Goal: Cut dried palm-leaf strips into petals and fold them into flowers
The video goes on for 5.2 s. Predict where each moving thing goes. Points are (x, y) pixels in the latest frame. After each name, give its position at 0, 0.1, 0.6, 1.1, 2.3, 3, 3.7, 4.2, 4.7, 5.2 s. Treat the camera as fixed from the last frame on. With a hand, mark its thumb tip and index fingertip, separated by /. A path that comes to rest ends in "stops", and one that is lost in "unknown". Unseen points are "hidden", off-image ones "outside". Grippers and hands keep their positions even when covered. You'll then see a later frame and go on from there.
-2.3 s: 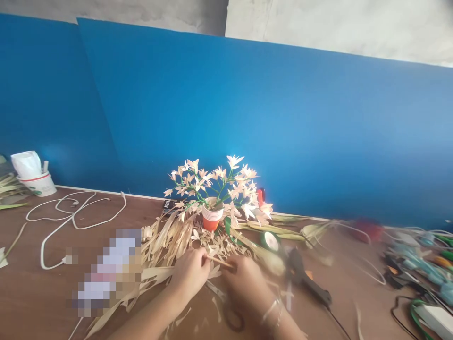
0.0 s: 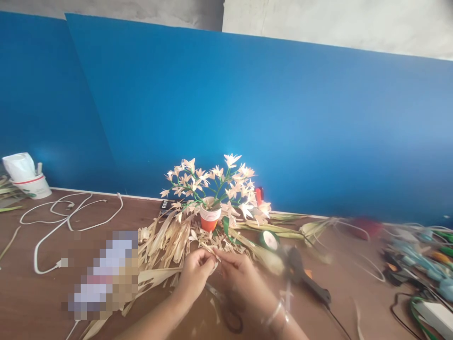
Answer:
thin wooden stick: (216, 255) (212, 252) (218, 249) (223, 246) (224, 249) (218, 253) (225, 248) (230, 245) (228, 248) (226, 249)
small palm-leaf petal: hidden hidden hidden hidden hidden (215, 253) (210, 252) (217, 266) hidden hidden
left hand: (216, 258)/(214, 267) (213, 258)/(211, 267) (212, 256)/(208, 269) (214, 256)/(215, 268) (204, 262)/(208, 267) (220, 255)/(222, 262) (214, 256)/(215, 270) (216, 265)/(215, 272) (207, 268)/(212, 268) (206, 269)/(211, 268)
right hand: (222, 262)/(210, 253) (223, 267)/(209, 251) (224, 271)/(209, 248) (238, 262)/(224, 239) (233, 261)/(221, 243) (223, 259)/(214, 252) (228, 270)/(210, 248) (241, 257)/(227, 237) (239, 259)/(224, 240) (236, 263)/(220, 243)

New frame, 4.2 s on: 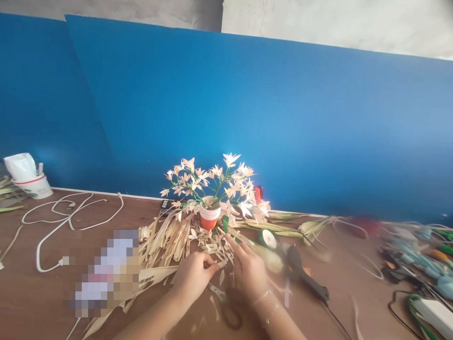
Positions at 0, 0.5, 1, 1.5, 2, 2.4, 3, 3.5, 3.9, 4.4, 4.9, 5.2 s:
thin wooden stick: (229, 244) (228, 247) (226, 248) (227, 244) (216, 251) (222, 247) (230, 241) (229, 242) (229, 244) (229, 246) (226, 247) (229, 244)
small palm-leaf petal: hidden hidden hidden (210, 250) (214, 252) (210, 252) (213, 254) (209, 251) (210, 251) (214, 264) hidden hidden
left hand: (215, 263)/(214, 270) (206, 266)/(211, 267) (206, 267)/(210, 266) (212, 255)/(215, 257) (217, 254)/(220, 259) (213, 255)/(213, 265) (215, 254)/(216, 266) (212, 254)/(214, 266) (213, 252)/(214, 261) (213, 263)/(215, 267) (199, 269)/(204, 271) (210, 255)/(211, 258)
right hand: (240, 255)/(226, 236) (239, 257)/(224, 238) (236, 261)/(220, 242) (229, 256)/(224, 236) (221, 258)/(212, 250) (228, 269)/(209, 248) (236, 254)/(227, 234) (228, 266)/(210, 251) (226, 269)/(210, 247) (241, 260)/(225, 238) (239, 261)/(223, 241) (234, 258)/(226, 237)

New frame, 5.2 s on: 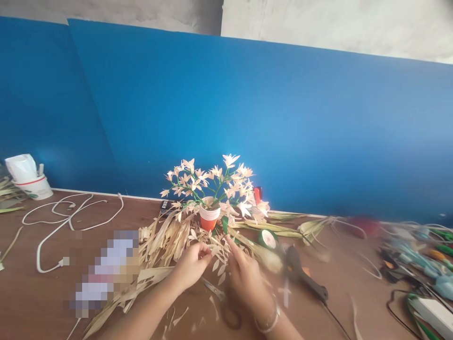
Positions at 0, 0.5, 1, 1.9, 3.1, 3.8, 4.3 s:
thin wooden stick: (229, 245) (216, 260) (226, 247) (236, 242) (228, 248) (230, 246) (217, 252)
small palm-leaf petal: (211, 251) (214, 251) (221, 255) (220, 250) (221, 258) (220, 255) (214, 253)
left hand: (210, 255)/(211, 258) (219, 255)/(217, 256) (223, 257)/(223, 267) (220, 251)/(218, 261) (215, 262)/(224, 261) (221, 257)/(222, 262) (217, 254)/(217, 260)
right hand: (234, 258)/(226, 237) (222, 265)/(220, 249) (228, 253)/(233, 266) (231, 247)/(228, 246) (225, 253)/(229, 265) (228, 250)/(227, 256) (222, 260)/(211, 250)

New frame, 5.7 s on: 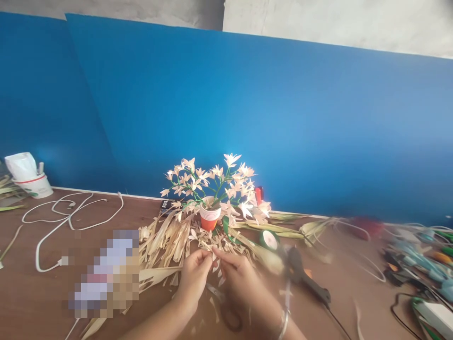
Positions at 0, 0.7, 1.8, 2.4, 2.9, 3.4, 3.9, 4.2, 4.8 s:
thin wooden stick: (214, 252) (229, 244) (230, 234) hidden hidden (260, 284) stops
small palm-leaf petal: (212, 255) (218, 264) hidden hidden hidden hidden hidden hidden hidden
thin dried palm-leaf strip: hidden hidden hidden hidden hidden hidden (250, 273) (242, 246) (227, 249)
left hand: (215, 252)/(215, 264) (219, 260)/(218, 270) (193, 258)/(198, 261) (199, 264)/(205, 269) (204, 253)/(196, 267) (248, 319)/(237, 304) (244, 275)/(243, 279) (238, 242)/(236, 250) (214, 236)/(215, 239)
right hand: (222, 262)/(210, 252) (242, 263)/(225, 238) (242, 250)/(232, 234) (246, 273)/(235, 273) (248, 269)/(239, 271) unknown

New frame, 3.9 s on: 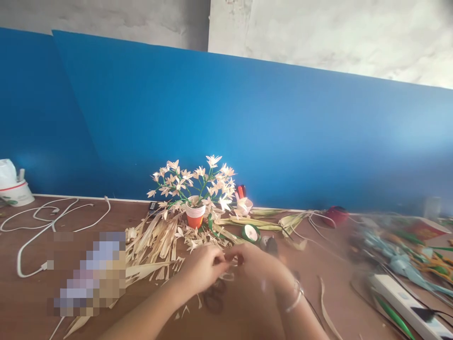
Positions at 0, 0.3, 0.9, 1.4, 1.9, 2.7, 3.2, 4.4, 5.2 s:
thin dried palm-leaf strip: (231, 262) (224, 238) (209, 241) (196, 253) (199, 257) (195, 261) (201, 258) (195, 263) (198, 253)
left hand: (225, 264)/(225, 268) (218, 234)/(217, 241) (196, 230)/(199, 233) (196, 245)/(201, 257) (192, 260)/(199, 259) (192, 261)/(199, 254) (197, 266)/(206, 262) (198, 260)/(201, 265) (193, 253)/(195, 259)
right hand: (237, 270)/(230, 271) (237, 255)/(233, 257) (220, 255)/(224, 262) (209, 266)/(207, 273) (205, 259)/(206, 264) (198, 264)/(195, 267) (200, 262)/(203, 268) (198, 267)/(201, 265) (204, 254)/(207, 261)

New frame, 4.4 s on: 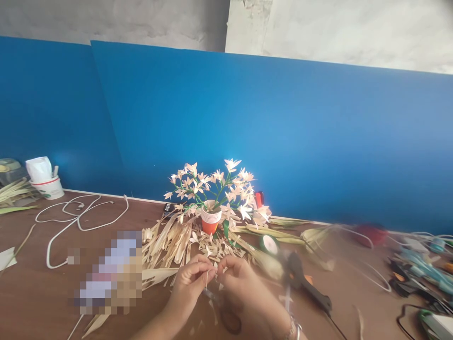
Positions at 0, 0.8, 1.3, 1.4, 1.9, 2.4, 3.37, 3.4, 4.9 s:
thin dried palm-leaf strip: (211, 273) (214, 263) (209, 269) (209, 270) (215, 264) (220, 268) (227, 269) (228, 269) (221, 267)
left hand: (215, 271)/(218, 276) (209, 263)/(211, 269) (211, 266)/(213, 273) (211, 267)/(214, 275) (208, 260)/(209, 268) (206, 274)/(220, 261) (212, 274)/(217, 274) (212, 274)/(217, 274) (210, 274)/(214, 280)
right hand: (214, 278)/(217, 276) (221, 265)/(223, 273) (215, 284)/(210, 265) (213, 277)/(208, 276) (221, 269)/(219, 278) (228, 275)/(237, 289) (227, 271)/(222, 278) (227, 271)/(222, 277) (230, 264)/(229, 275)

